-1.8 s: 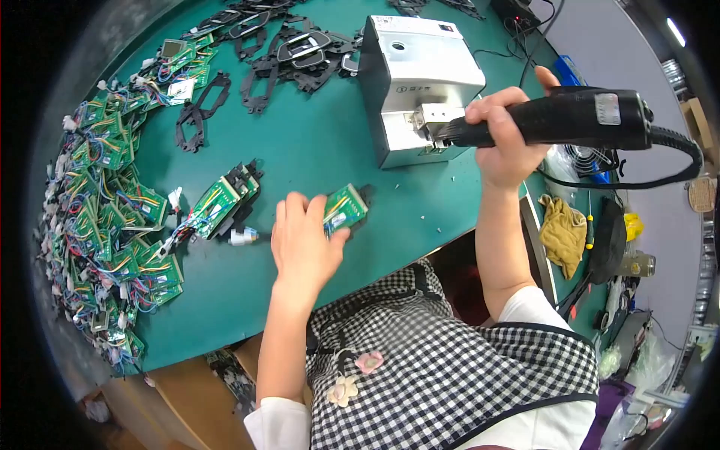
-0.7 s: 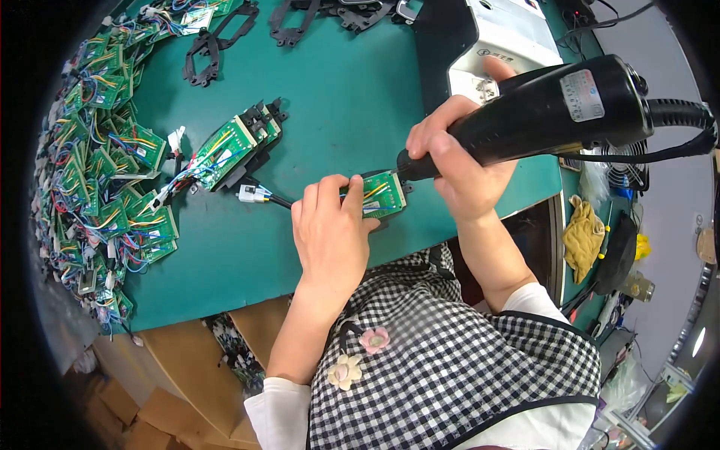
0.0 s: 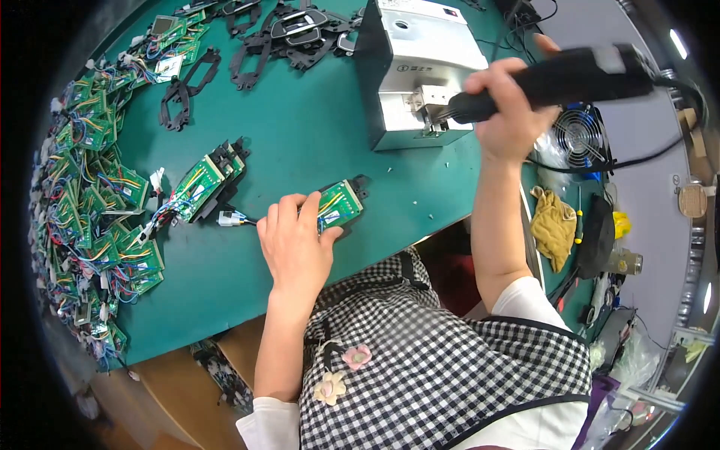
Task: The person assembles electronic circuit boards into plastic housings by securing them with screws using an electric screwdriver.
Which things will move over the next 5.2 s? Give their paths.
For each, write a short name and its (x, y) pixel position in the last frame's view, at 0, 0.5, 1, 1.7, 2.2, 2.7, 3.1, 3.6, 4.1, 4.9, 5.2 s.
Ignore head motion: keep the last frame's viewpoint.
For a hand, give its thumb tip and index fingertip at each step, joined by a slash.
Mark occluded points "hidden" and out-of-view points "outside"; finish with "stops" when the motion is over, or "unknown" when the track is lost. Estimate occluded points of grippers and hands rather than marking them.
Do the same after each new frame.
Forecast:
black electric screwdriver: (551, 82) (468, 129) (516, 133) (373, 102) (356, 105) (520, 87) (401, 137) (426, 159) (446, 127) (454, 129) (459, 141)
green circuit board with wires: (335, 206) (337, 204) (334, 202) (333, 209) (331, 223) (321, 192) (326, 186) (325, 203) (194, 170) (226, 200) (226, 200)
black plastic housing frame: (342, 207) (339, 206) (339, 205) (333, 223) (341, 223) (323, 197) (322, 202) (322, 210) (190, 175) hidden hidden
black plastic housing frame: (175, 106) (175, 106) (175, 106) (175, 106) (175, 106) (175, 106) (175, 106) (175, 106) (175, 106) (283, 180) (299, 207)
left hand: (329, 234)/(314, 195) (324, 238)/(312, 199) (322, 237)/(307, 192) (311, 233)/(309, 225) (321, 231)/(315, 218) (303, 209)/(299, 200) (320, 206)/(317, 198) (314, 221)/(315, 217) (172, 212)/(172, 181) (258, 153)/(273, 132) (261, 166)/(267, 149)
right hand: (496, 74)/(539, 39) (395, 165)/(427, 83) (424, 156)/(451, 95) (294, 164)/(310, 79) (297, 190)/(281, 143) (461, 90)/(493, 42) (320, 193)/(341, 102) (351, 214)/(367, 93) (395, 161)/(406, 88) (397, 148)/(422, 90) (399, 158)/(436, 94)

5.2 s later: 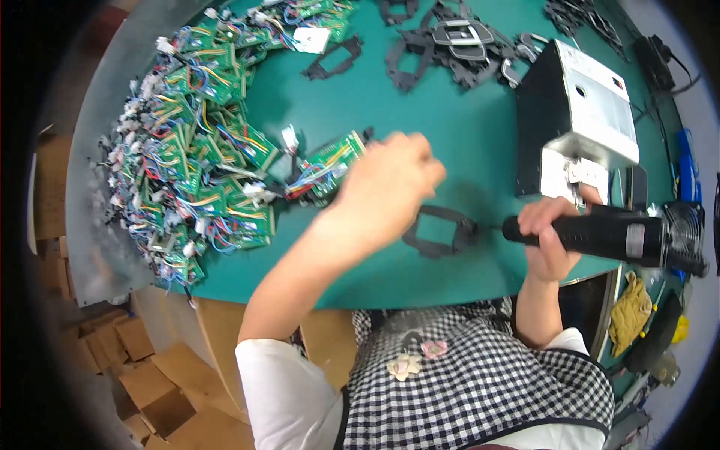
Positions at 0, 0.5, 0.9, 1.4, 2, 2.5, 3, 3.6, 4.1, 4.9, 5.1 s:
black electric screwdriver: (591, 234) (591, 241) (617, 233) (666, 223) (624, 234) (671, 235) (646, 239) (601, 224) (669, 201) (579, 222) (580, 222)
green circuit board with wires: (318, 37) (319, 42) (401, 106) (481, 228) (473, 223) (483, 227) (471, 219) (481, 226) (480, 222) (474, 220) (474, 218)
black plastic housing frame: (439, 232) (439, 232) (439, 232) (460, 227) (480, 222) (489, 227) (482, 226) (480, 229) (484, 224) (474, 225) (474, 222)
left hand: (410, 178)/(421, 164) (299, 67)/(303, 40) (354, 140)/(381, 67) (466, 244)/(469, 207) (456, 241)/(465, 205) (463, 246)/(472, 210) (455, 237)/(461, 199) (466, 245)/(471, 207) (450, 240)/(462, 201) (454, 241)/(462, 214) (453, 235)/(458, 208)
right hand: (544, 231)/(586, 178) (544, 246)/(586, 191) (571, 237)/(608, 186) (617, 202)/(656, 161) (586, 227)/(631, 174) (645, 202)/(683, 178) (615, 229)/(652, 176) (524, 208)/(561, 149) (636, 185)/(666, 163) (507, 253)/(510, 191) (520, 245)/(530, 218)

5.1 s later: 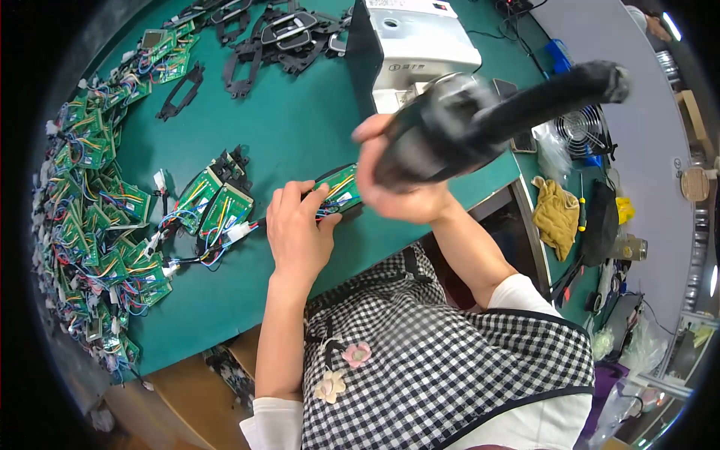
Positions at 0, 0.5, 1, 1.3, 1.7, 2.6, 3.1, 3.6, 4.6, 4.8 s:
black electric screwdriver: (433, 135) (504, 102) (325, 69) (338, 91) (515, 55) (322, 108) (514, 150) (441, 153) (419, 183) (348, 168)
green circuit board with wires: (226, 214) (226, 214) (226, 214) (226, 214) (226, 214) (226, 214) (226, 214) (226, 214) (214, 231) (235, 240)
stack of assembled circuit boards in housings: (205, 192) (205, 192) (205, 192) (205, 192) (205, 192) (205, 192) (205, 192) (205, 192) (214, 214) (233, 230)
green circuit board with wires: (340, 191) (339, 188) (337, 201) (338, 203) (333, 184) (331, 178) (330, 175) (205, 220) (232, 240) (245, 251)
black plastic housing frame: (343, 196) (344, 191) (349, 210) (352, 209) (339, 188) (337, 185) (336, 183) (213, 220) (238, 233) (250, 242)
left hand: (330, 218)/(322, 188) (325, 218)/(314, 201) (333, 223)/(325, 206) (335, 218)/(325, 203) (309, 208)/(310, 195) (316, 204)/(314, 210) (333, 178)/(301, 164) (222, 231)/(179, 203) (244, 256)/(193, 206) (257, 258)/(208, 217)
right hand: (376, 188)/(373, 155) (430, 110)/(469, 43) (282, 163)/(278, 93) (303, 171)/(290, 101) (457, 72)/(486, 26) (297, 204)/(281, 140) (481, 156)/(505, 86) (383, 179)/(401, 113) (367, 209)/(385, 147) (305, 245)/(296, 174)

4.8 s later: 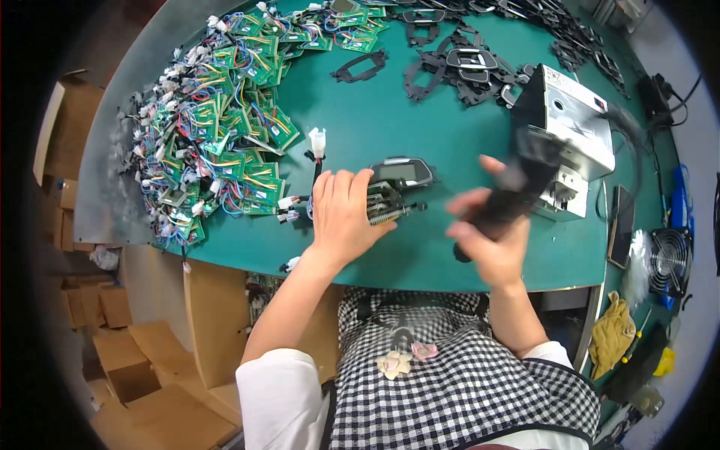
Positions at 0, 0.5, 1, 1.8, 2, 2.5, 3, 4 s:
black electric screwdriver: (512, 191) (464, 131) (477, 154) stops
green circuit board with wires: (380, 202) (399, 214) (396, 219) (382, 200) (392, 210) (207, 318) (249, 322) hidden
stack of assembled circuit boards in housings: (379, 195) (399, 205) (395, 212) (380, 196) (386, 207) (211, 308) (250, 322) hidden
green circuit board with wires: (382, 215) (406, 227) (403, 233) (394, 211) (401, 219) (226, 302) (259, 319) hidden
black plastic housing frame: (394, 210) (416, 224) (412, 230) (398, 204) hidden hidden hidden hidden
left hand: (385, 227)/(370, 172) (404, 241)/(392, 188) (389, 233)/(379, 201) (382, 228)/(353, 165) (391, 246)/(348, 195) (232, 314)/(199, 296) (261, 333)/(248, 321) (159, 310)/(145, 297)
right hand: (458, 229)/(469, 178) (473, 165)/(485, 120) (424, 186)/(413, 175) (406, 159)/(407, 135) (409, 162)/(396, 154) (373, 170)/(342, 171) (359, 248)/(368, 226) (390, 300)/(439, 242)

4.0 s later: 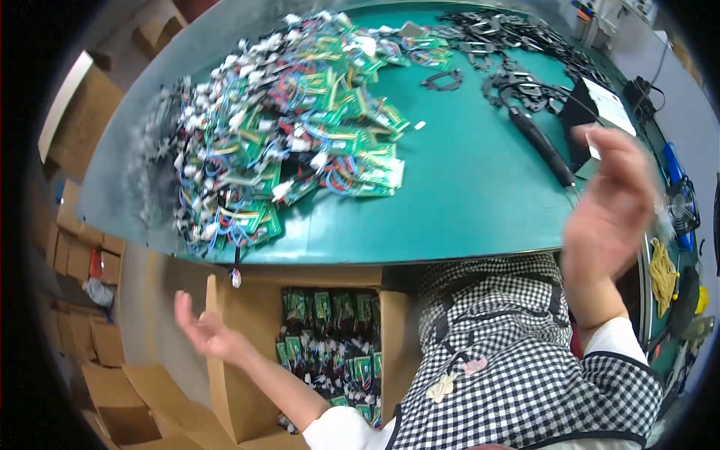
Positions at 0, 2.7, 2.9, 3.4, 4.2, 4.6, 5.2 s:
black electric screwdriver: (542, 146) (542, 146) (542, 146) (542, 146) (529, 136) (561, 136) (681, 239)
black plastic housing frame: hidden hidden hidden hidden (512, 92) (474, 101) (510, 194)
black plastic housing frame: hidden hidden hidden hidden hidden (447, 83) (443, 111)

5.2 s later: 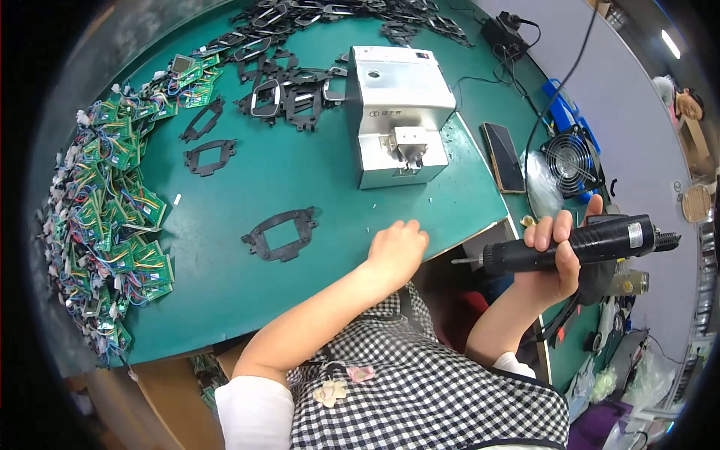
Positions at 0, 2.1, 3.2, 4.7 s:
black electric screwdriver: (568, 246) (209, 295) (373, 210) (479, 91)
black plastic housing frame: (281, 234) (281, 234) (281, 234) (327, 223)
green circuit board with wires: (150, 278) (150, 278) (264, 233) (318, 225)
left hand: (411, 247)/(414, 243) (257, 273)/(271, 276) (265, 253)/(256, 217) (311, 253)/(299, 216)
right hand: (565, 249)/(596, 193) (303, 260)/(338, 156) (438, 197)/(457, 129) (436, 108)/(467, 59)

